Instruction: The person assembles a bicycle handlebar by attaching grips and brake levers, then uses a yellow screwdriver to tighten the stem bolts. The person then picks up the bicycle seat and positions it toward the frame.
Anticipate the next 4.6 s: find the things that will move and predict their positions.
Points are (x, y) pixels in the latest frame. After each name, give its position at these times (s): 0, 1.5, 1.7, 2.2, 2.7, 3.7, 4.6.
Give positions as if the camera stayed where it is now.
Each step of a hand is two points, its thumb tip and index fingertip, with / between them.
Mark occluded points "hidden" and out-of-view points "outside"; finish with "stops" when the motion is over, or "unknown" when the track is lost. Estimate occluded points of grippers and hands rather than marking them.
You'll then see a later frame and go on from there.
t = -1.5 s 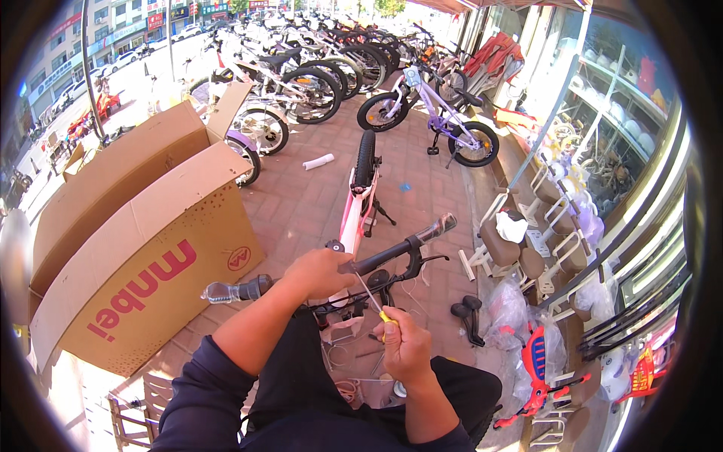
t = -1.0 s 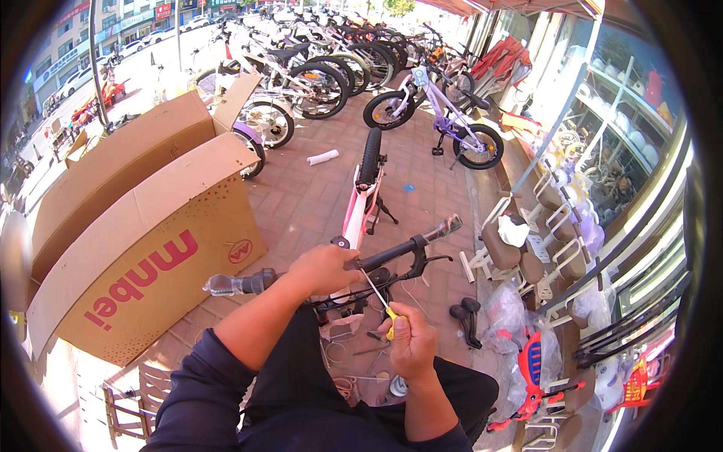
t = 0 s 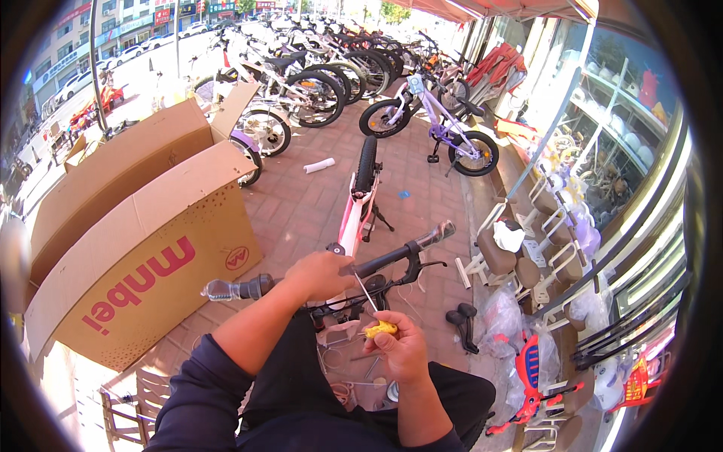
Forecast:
yellow T-handle screwdriver: (380, 325) (382, 322) (390, 322) (373, 304) (381, 332) (372, 332) (373, 328)
left hand: (351, 280)/(348, 268) (351, 280)/(346, 270) (353, 280)/(346, 270) (354, 282)/(349, 262) (347, 291)/(348, 261) (343, 291)/(347, 259) (338, 289)/(346, 261)
right hand: (380, 330)/(377, 312) (400, 316)/(392, 308) (374, 327)/(411, 302) (374, 324)/(381, 306) (369, 325)/(369, 321) (363, 334)/(368, 320) (357, 322)/(363, 310)

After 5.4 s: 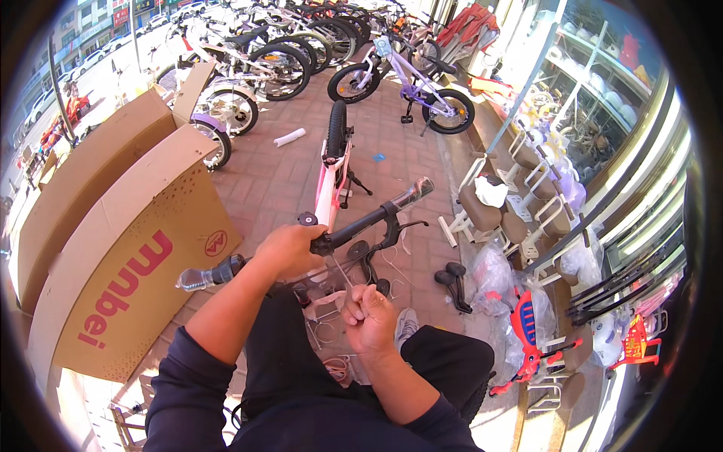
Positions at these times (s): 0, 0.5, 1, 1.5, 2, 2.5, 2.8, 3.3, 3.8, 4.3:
yellow T-handle screwdriver: (351, 288) (356, 270) (372, 286) (346, 311) (329, 286) (329, 292) (332, 312) (353, 310) (384, 403) hidden
black bicycle handlebar with brake levers: (320, 245) (330, 242) (335, 240) (319, 244) (316, 245) (318, 244) (317, 244) (316, 244) (318, 244) (309, 242)
left hand: (317, 263)/(320, 229) (327, 258)/(333, 234) (327, 257)/(333, 235) (311, 259)/(324, 227) (310, 260)/(320, 228) (307, 258)/(319, 232) (308, 256)/(320, 233) (309, 259)/(318, 228) stops
right hand: (346, 292)/(345, 298) (368, 292)/(365, 278) (358, 301)/(353, 281) (338, 314)/(339, 299) (336, 305)/(335, 288) (314, 318)/(328, 294) (316, 338)/(324, 308) (338, 305)/(329, 310) (299, 362)/(291, 359) (317, 361)/(320, 360)

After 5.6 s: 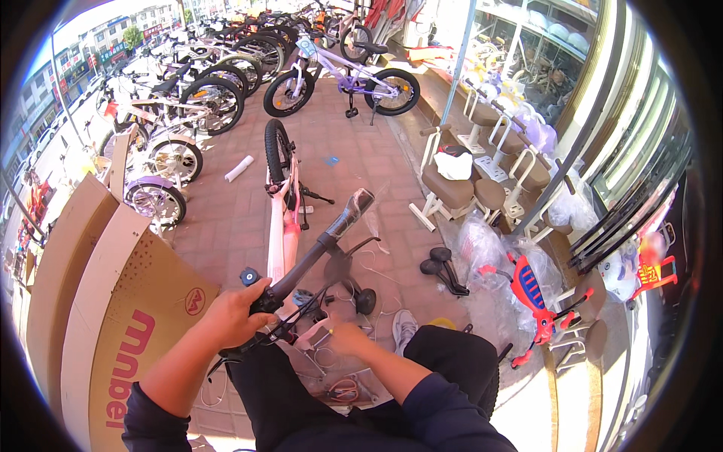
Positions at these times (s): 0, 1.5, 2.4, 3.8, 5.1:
yellow T-handle screwdriver: hidden (307, 359) (296, 330) (300, 322) (306, 335)
left hand: (272, 321)/(267, 281) (270, 311)/(272, 277) (269, 311)/(273, 279) (283, 304)/(272, 279) (284, 310)/(274, 281)
right hand: (331, 340)/(334, 335) (284, 366)/(304, 359) (310, 352)/(300, 333) (308, 343)/(305, 321) (323, 340)/(322, 357)

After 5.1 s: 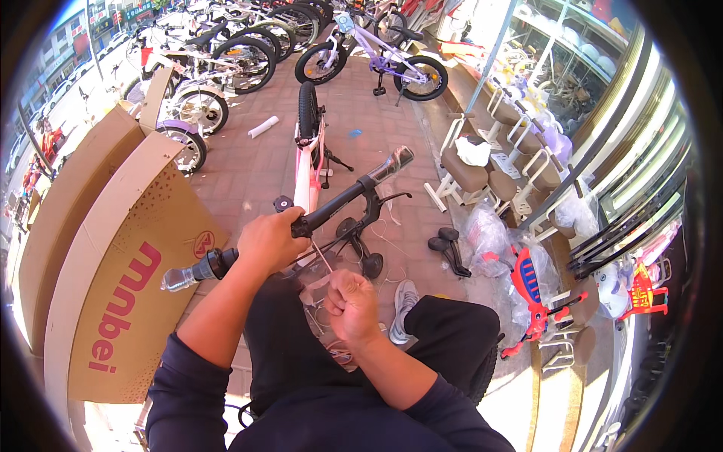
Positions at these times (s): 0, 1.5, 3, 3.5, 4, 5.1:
yellow T-handle screwdriver: (329, 267) (327, 240) (330, 279) (325, 263) (336, 288) (341, 277)
left hand: (306, 245)/(299, 218) (310, 231)/(301, 217) (302, 242)/(303, 213) (300, 242)/(303, 212) (292, 246)/(299, 213) (294, 243)/(299, 214)
right hand: (346, 272)/(340, 292) (340, 275)/(335, 261) (322, 280)/(317, 257) (322, 271)/(309, 255) (323, 287)/(320, 270) (330, 277)/(328, 259)

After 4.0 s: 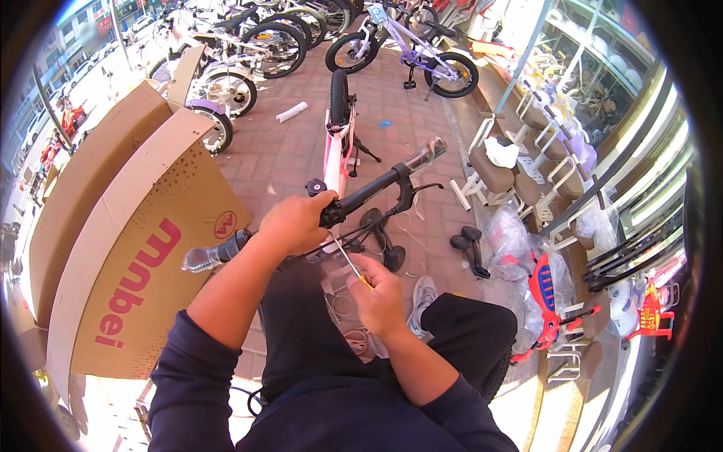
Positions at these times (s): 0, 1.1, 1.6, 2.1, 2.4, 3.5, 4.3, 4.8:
yellow T-handle screwdriver: (361, 278) (368, 267) (359, 255) (361, 257) (359, 253) (374, 266) (364, 255) (358, 278)
left hand: (320, 232)/(330, 199) (324, 230)/(330, 200) (322, 235)/(330, 200) (325, 231)/(333, 199) (321, 233)/(330, 199) (338, 224)/(336, 206) (341, 227)/(335, 208) (343, 235)/(339, 210)
right hand: (349, 276)/(347, 258) (358, 266)/(356, 248) (363, 259)/(352, 247) (361, 294)/(369, 281) (348, 287)/(361, 287) (350, 269)/(371, 283) (355, 250)/(356, 275) (330, 280)/(351, 295)

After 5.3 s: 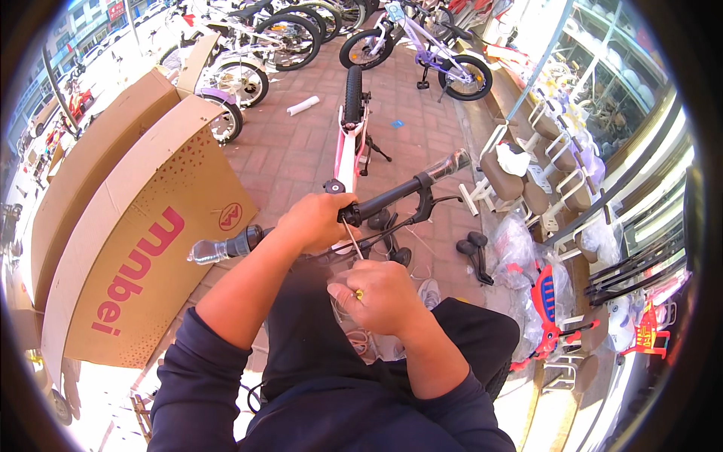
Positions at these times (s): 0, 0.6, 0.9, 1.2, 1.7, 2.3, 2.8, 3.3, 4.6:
yellow T-handle screwdriver: (359, 280) (374, 297) (363, 289) (354, 271) (369, 295) (371, 322) (372, 333) stops
black bicycle handlebar with brake levers: (349, 215) (345, 217) (345, 217) (344, 217) (345, 217) (337, 215) (334, 213) (326, 216) (321, 223)
left hand: (354, 235)/(350, 208) (340, 240)/(347, 205) (333, 234)/(347, 206) (332, 233)/(347, 206) (331, 236)/(347, 202) (318, 238)/(336, 191) (320, 221)/(312, 230) (312, 223)/(308, 222) (322, 255)/(312, 208)
right hand: (328, 287)/(357, 293) (348, 305)/(369, 317) (340, 293)/(357, 302) (326, 301)/(353, 302) (345, 306)/(367, 314) (370, 335)/(384, 336) (423, 284)/(431, 288) (420, 293)/(428, 287) (456, 280)/(457, 283)

